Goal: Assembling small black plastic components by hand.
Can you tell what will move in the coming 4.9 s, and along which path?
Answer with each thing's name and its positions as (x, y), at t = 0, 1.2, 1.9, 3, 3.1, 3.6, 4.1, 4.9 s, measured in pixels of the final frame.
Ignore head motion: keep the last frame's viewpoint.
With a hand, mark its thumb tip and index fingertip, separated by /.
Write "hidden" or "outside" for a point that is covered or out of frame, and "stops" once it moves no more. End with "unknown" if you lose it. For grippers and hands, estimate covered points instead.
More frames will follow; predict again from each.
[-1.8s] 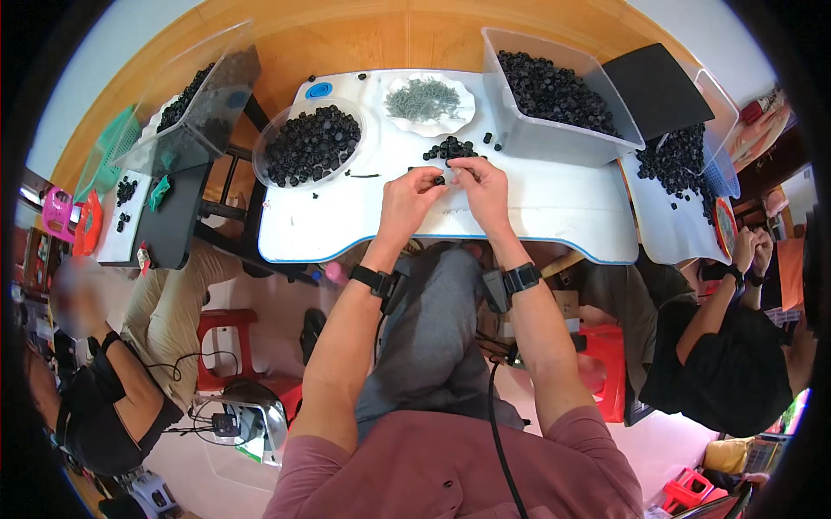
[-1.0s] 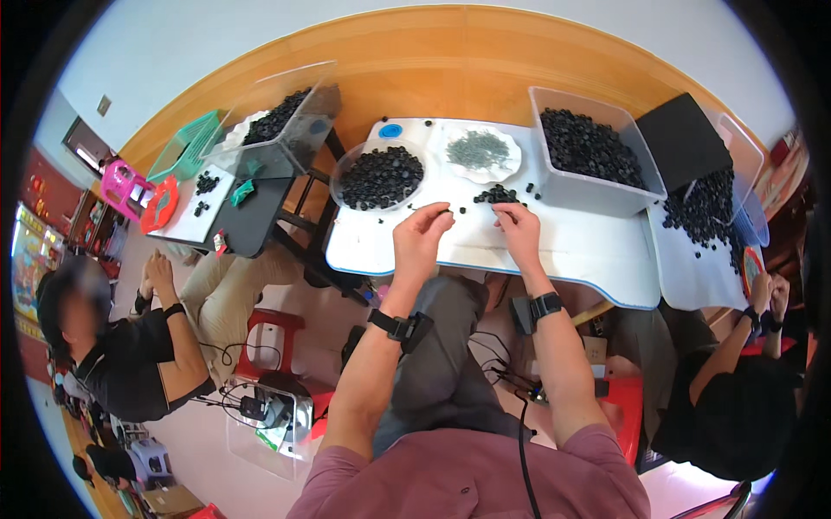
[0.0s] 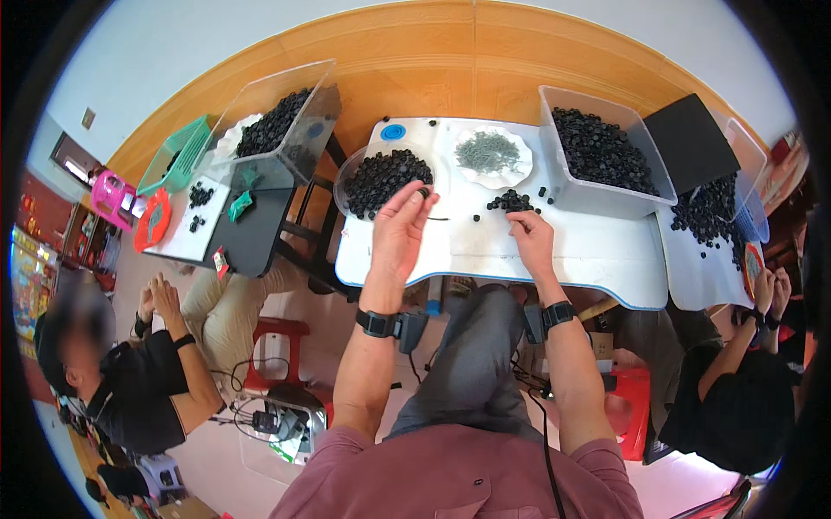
small black plastic cap: (425, 192) (480, 212) (485, 216) (486, 214) (489, 219) (492, 224) stops
left hand: (413, 195)/(416, 182) (482, 219)/(479, 209) (488, 222)/(484, 212) (488, 222)/(487, 208) (491, 225)/(491, 211) (492, 228)/(493, 217) stops
right hand: (514, 223)/(508, 216) (515, 223)/(513, 214) (510, 168)/(511, 164) (507, 219)/(506, 215) (505, 224)/(505, 219) unknown

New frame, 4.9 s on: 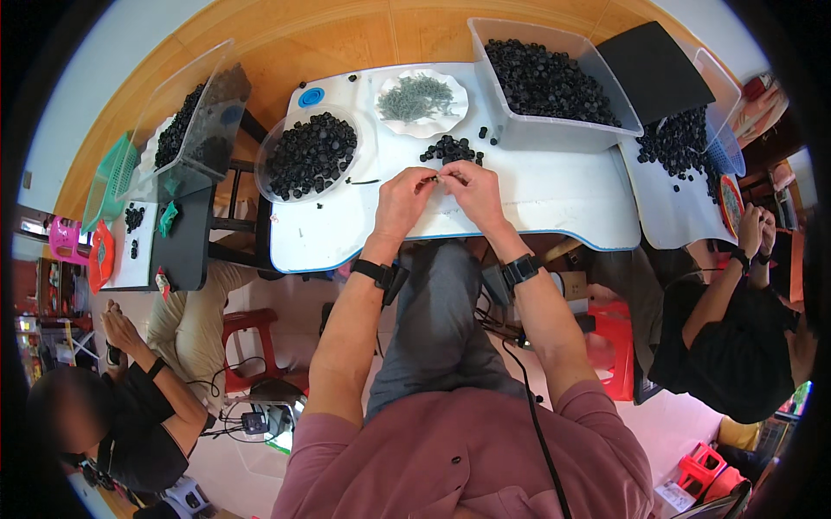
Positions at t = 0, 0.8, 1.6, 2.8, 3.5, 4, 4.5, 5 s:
small black plastic cap: (434, 179) (434, 176) (434, 177) (425, 169) (438, 170) (443, 173) (453, 175) (455, 174)
left hand: (433, 183)/(432, 173) (434, 183)/(431, 172) (432, 182)/(430, 172) (424, 174)/(423, 162) (438, 174)/(437, 164) (444, 179)/(443, 169) (450, 182)/(450, 171) (452, 182)/(452, 173)
right hand: (445, 178)/(443, 172) (444, 177)/(443, 169) (446, 177)/(443, 175) (462, 174)/(460, 161) (450, 182)/(449, 170) (461, 184)/(463, 171) (471, 174)/(462, 166) (470, 171)/(461, 167)

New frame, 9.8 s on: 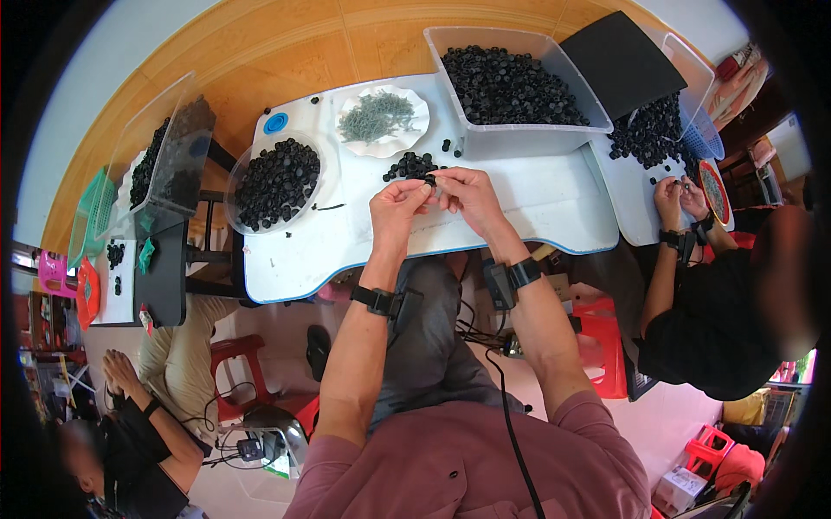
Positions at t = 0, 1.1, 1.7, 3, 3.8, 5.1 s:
small black plastic cap: (430, 182) (423, 180) (423, 180) (419, 179) (454, 194) (451, 200)
small black plastic insert: (432, 180) (428, 179) (428, 181) (435, 176) (485, 192) (463, 203)
left hand: (427, 187)/(425, 184) (425, 189)/(418, 174) (425, 189)/(418, 176) (419, 187)/(415, 173) (449, 200)/(451, 186) (445, 206)/(447, 193)
right hand: (439, 180)/(430, 178) (437, 183)/(431, 179) (437, 180)/(432, 178) (441, 180)/(436, 178) (493, 196)/(486, 189) (466, 209)/(464, 203)

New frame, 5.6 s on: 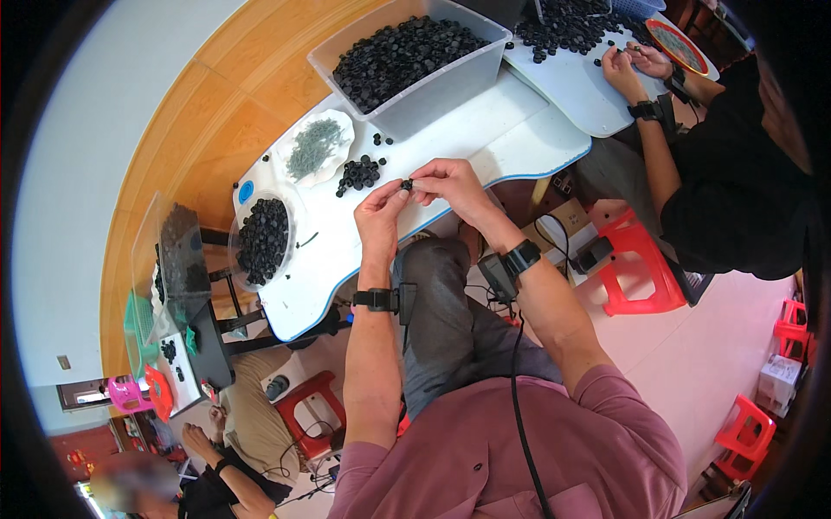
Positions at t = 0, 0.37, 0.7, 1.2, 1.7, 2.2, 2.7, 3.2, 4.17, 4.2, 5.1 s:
small black plastic cap: (405, 186) (405, 184) (406, 184) (406, 183) (405, 182) (409, 182) (410, 181) (410, 183) (417, 173) stops

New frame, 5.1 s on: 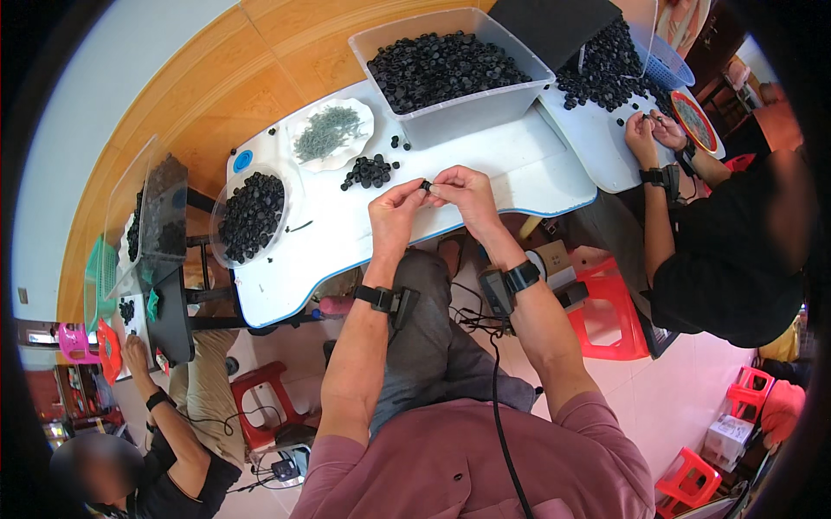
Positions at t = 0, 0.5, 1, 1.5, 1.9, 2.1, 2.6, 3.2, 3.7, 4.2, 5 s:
small black plastic cap: (426, 186) (423, 186) (421, 189) (423, 189) (421, 190) (420, 189) (409, 184) (404, 182) (406, 182) stops
small black plastic insert: (427, 186) (425, 186) (423, 189) (424, 189) (422, 190) (421, 189) (411, 184) (405, 182) (407, 182) stops
left hand: (422, 192)/(422, 181) (423, 193)/(419, 182) (423, 196)/(417, 184) (422, 197)/(419, 186) (419, 195)/(417, 185) (419, 194)/(417, 183) (404, 188)/(405, 176) (400, 187)/(400, 174) (400, 185)/(400, 171) (403, 187)/(402, 172) (409, 187)/(409, 175)
right hand: (435, 185)/(435, 182) (434, 189)/(434, 185) (431, 193)/(433, 188) (430, 195)/(432, 192) (429, 193)/(428, 191) (429, 193)/(426, 189) (433, 186)/(430, 184) (427, 191)/(425, 188) (416, 186)/(419, 183) stops

